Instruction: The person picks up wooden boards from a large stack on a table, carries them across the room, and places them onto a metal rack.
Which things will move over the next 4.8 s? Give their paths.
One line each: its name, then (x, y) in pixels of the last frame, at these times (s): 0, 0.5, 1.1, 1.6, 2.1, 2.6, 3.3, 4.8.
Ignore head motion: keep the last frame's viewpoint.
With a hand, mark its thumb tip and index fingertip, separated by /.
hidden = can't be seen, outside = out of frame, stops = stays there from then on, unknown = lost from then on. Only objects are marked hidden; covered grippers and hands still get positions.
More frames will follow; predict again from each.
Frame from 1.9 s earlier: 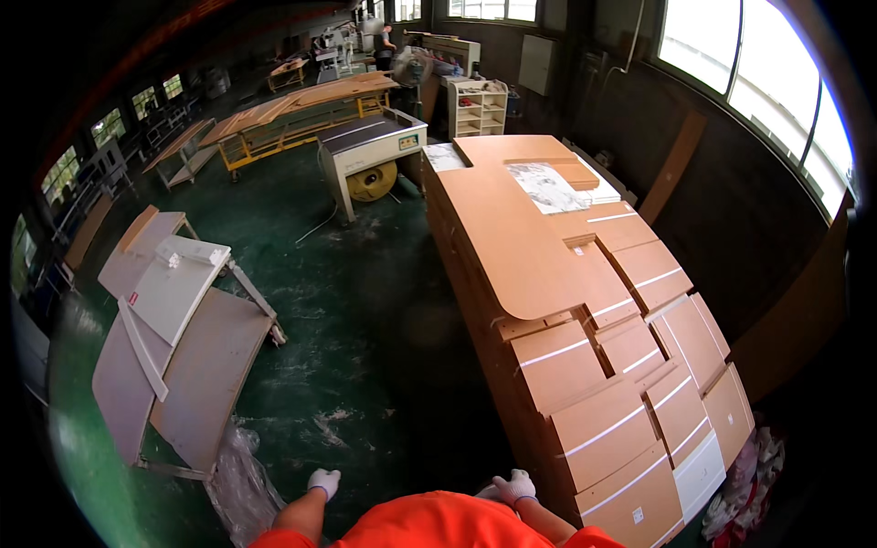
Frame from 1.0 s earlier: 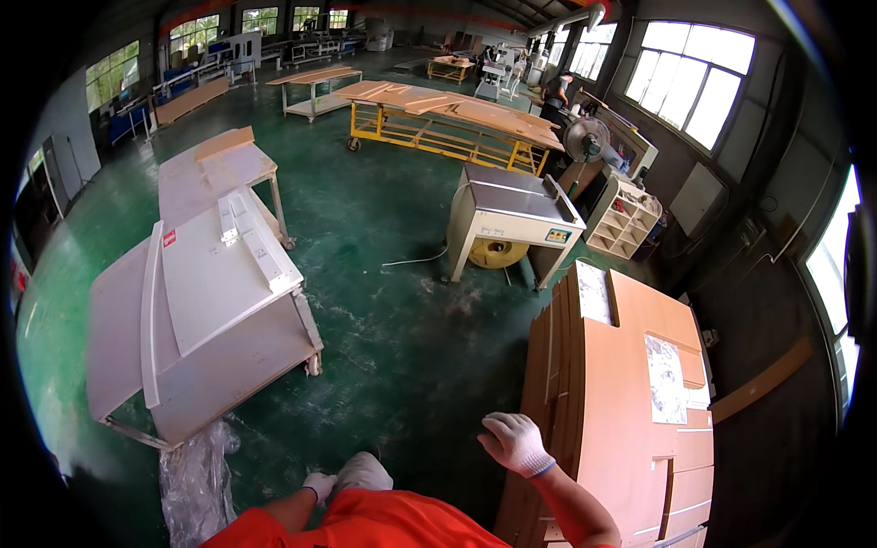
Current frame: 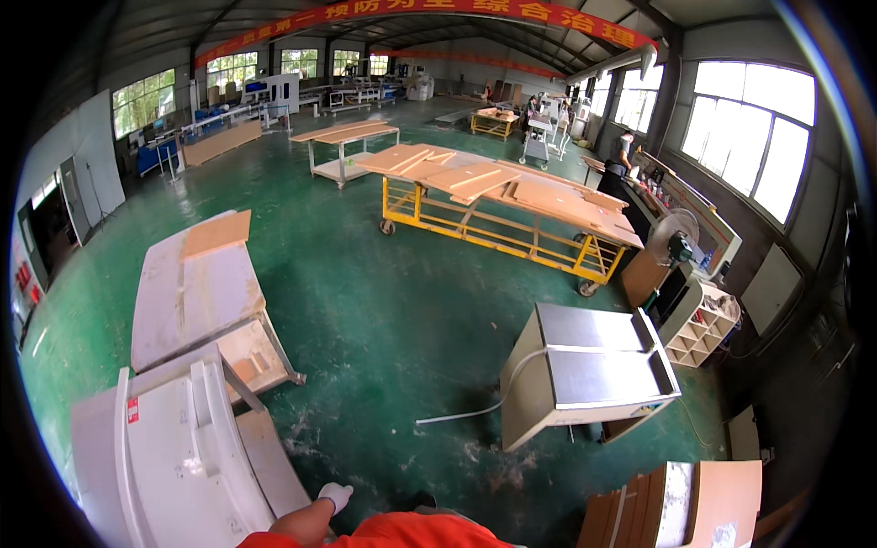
stack of drilled wooden panels with white label: (470, 179) (470, 179) (470, 179) (470, 179) (470, 179) (470, 176) (446, 181) (457, 176)
long narrow wooden board with red sticker: hidden hidden (465, 200) (465, 200) (465, 200) (462, 203) (482, 178) (473, 168)
left hand: (352, 488)/(344, 495) (337, 453)/(336, 457) (364, 275)/(362, 284) (339, 293)/(338, 301) (392, 202)/(386, 208) (436, 192)/(424, 198) (397, 197)/(391, 202) (418, 193)/(413, 199)
right hand: (492, 537)/(496, 545) (480, 362)/(483, 367) (481, 395)/(484, 402) (453, 235)/(455, 241) (467, 213)/(474, 217) (474, 205)/(480, 212) (470, 212)/(483, 215) (457, 200)/(471, 208)

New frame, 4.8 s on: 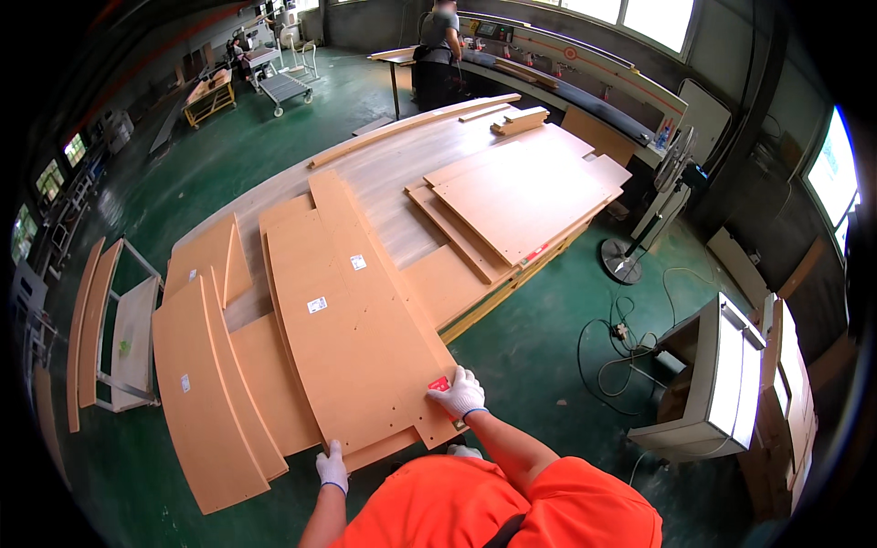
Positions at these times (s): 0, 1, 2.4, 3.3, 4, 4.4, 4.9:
stack of drilled wooden panels with white label: (329, 315) (322, 312) (308, 309) (420, 250) (497, 190) stops
long narrow wooden board with red sticker: (367, 285) (374, 296) (360, 277) (481, 259) (536, 185) (534, 195) (510, 221)
left hand: (335, 442)/(334, 449) (330, 449)/(343, 450) (339, 470)/(352, 473) (311, 400)/(314, 418) (418, 272)/(406, 286) (403, 377)/(407, 386) (259, 498)/(277, 494)
right hand: (431, 393)/(460, 371) (413, 432)/(428, 426) (377, 258)/(382, 263) (511, 268)/(511, 279) (550, 237)/(570, 226) (507, 238)/(520, 223) (438, 316)/(439, 297)

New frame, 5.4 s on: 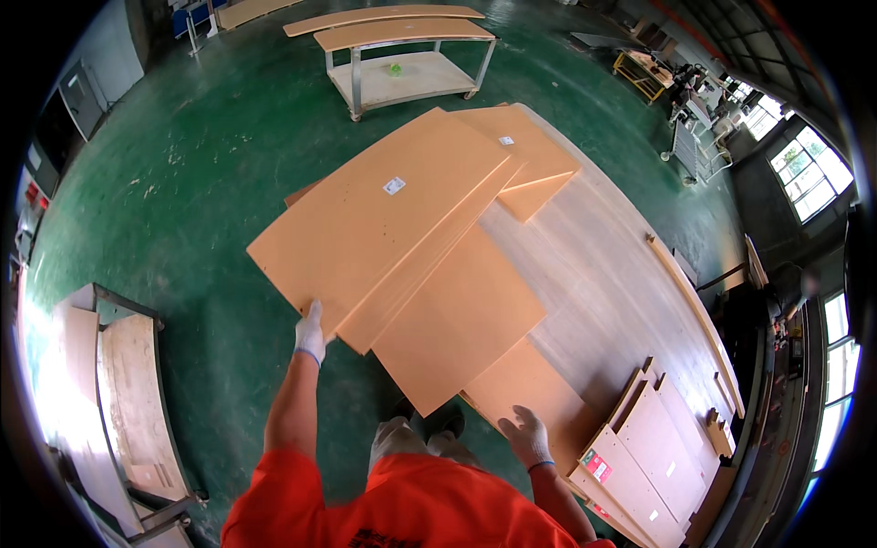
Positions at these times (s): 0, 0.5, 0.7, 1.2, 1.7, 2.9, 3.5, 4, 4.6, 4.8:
pair of wide wooden panels with white label: (380, 212) (424, 307) (429, 312) (433, 312) (449, 291) (452, 287) (458, 325) (457, 316) (426, 297) (418, 296)
wide plain wooden panel: (455, 315) (455, 315) (455, 315) (455, 315) (455, 315) (340, 257) (341, 260) (376, 192) (440, 205) (453, 219)
left hand: (316, 301)/(322, 300) (403, 430)/(398, 415) (366, 394)/(356, 391) (419, 413)/(425, 413) (464, 404)/(460, 420) (397, 315)/(402, 325) (365, 333)/(362, 337) (360, 223)/(350, 224) (344, 208)/(331, 197) (310, 222)/(305, 219)
right hand: (502, 424)/(516, 412) (468, 442)/(455, 439) (484, 442)/(478, 441) (539, 393)/(529, 393) (550, 369)/(539, 369) (541, 368)/(535, 379) (561, 408)/(559, 413) (588, 401)/(573, 414) (572, 370)/(561, 388) (565, 366)/(555, 377)

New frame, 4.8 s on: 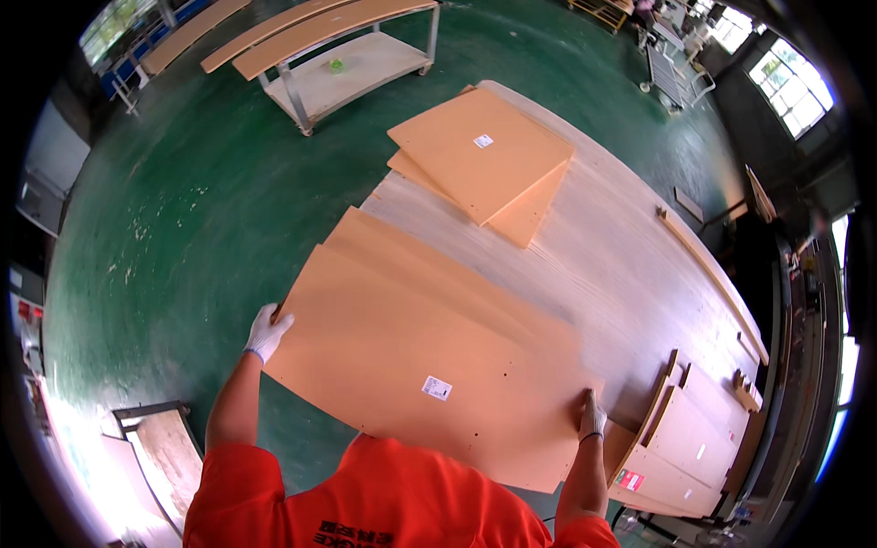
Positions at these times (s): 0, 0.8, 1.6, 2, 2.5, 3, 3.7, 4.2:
pair of wide wooden panels with white label: (428, 373) (424, 352) (480, 365) (485, 366) (474, 360) (495, 373) stops
wide plain wooden panel: (445, 274) (469, 278) (513, 286) (509, 291) (530, 304) stops
left hand: (290, 317)/(284, 310) (282, 284)/(268, 288) (352, 298)/(323, 304) (358, 296)/(331, 305) (366, 415)/(344, 403) (341, 428)/(337, 427) (359, 432)/(356, 433) (324, 449)/(318, 447)
right hand: (591, 390)/(582, 397) (554, 411)/(548, 411) (584, 440)/(579, 449) (584, 440)/(582, 447) (558, 426)/(589, 418) (394, 435)/(413, 411) (439, 468)/(464, 454) (446, 458)/(468, 441)

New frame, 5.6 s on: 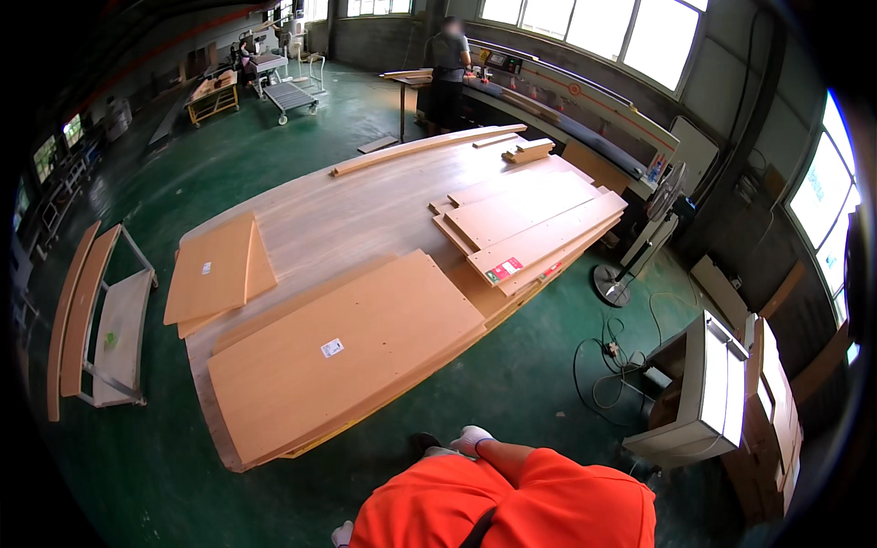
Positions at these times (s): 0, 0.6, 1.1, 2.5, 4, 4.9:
large long wooden panel: (534, 171) (534, 171) (534, 171) (534, 171) (523, 174) (508, 187)
left hand: (349, 520)/(352, 529) (351, 509)/(351, 518) (354, 514)/(359, 519) (554, 236)/(548, 238) (490, 190)/(484, 201) (467, 198)/(463, 205)
right hand: (453, 447)/(462, 444) (453, 445)/(463, 442) (451, 441)/(460, 433) (618, 274)/(617, 278) (567, 180)/(570, 182) (513, 165)/(514, 161)

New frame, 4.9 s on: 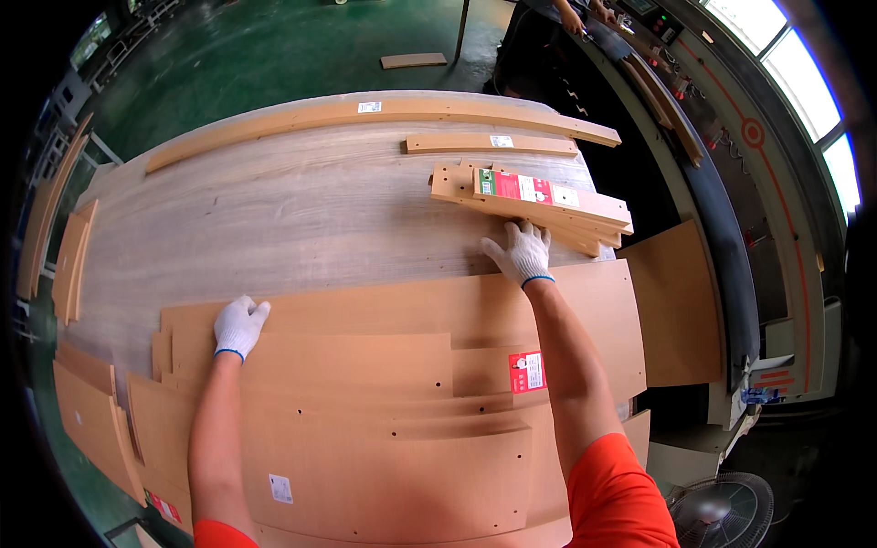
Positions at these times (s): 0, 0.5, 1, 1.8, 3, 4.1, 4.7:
large long wooden panel: (404, 308) (413, 319) (329, 335) (291, 316) (234, 310) (228, 269) (227, 270)
left hand: (265, 306)/(251, 317) (238, 312)/(226, 318) (165, 322)/(163, 334) (152, 325)/(140, 343) (144, 370)/(143, 377) (168, 331)/(158, 329) (177, 343)/(159, 321)
right hand: (484, 243)/(510, 226) (618, 306)/(639, 308) (646, 336)/(647, 351) (601, 342)/(605, 360) (566, 301)/(579, 312) (455, 267)/(482, 283) (420, 229)/(454, 243)

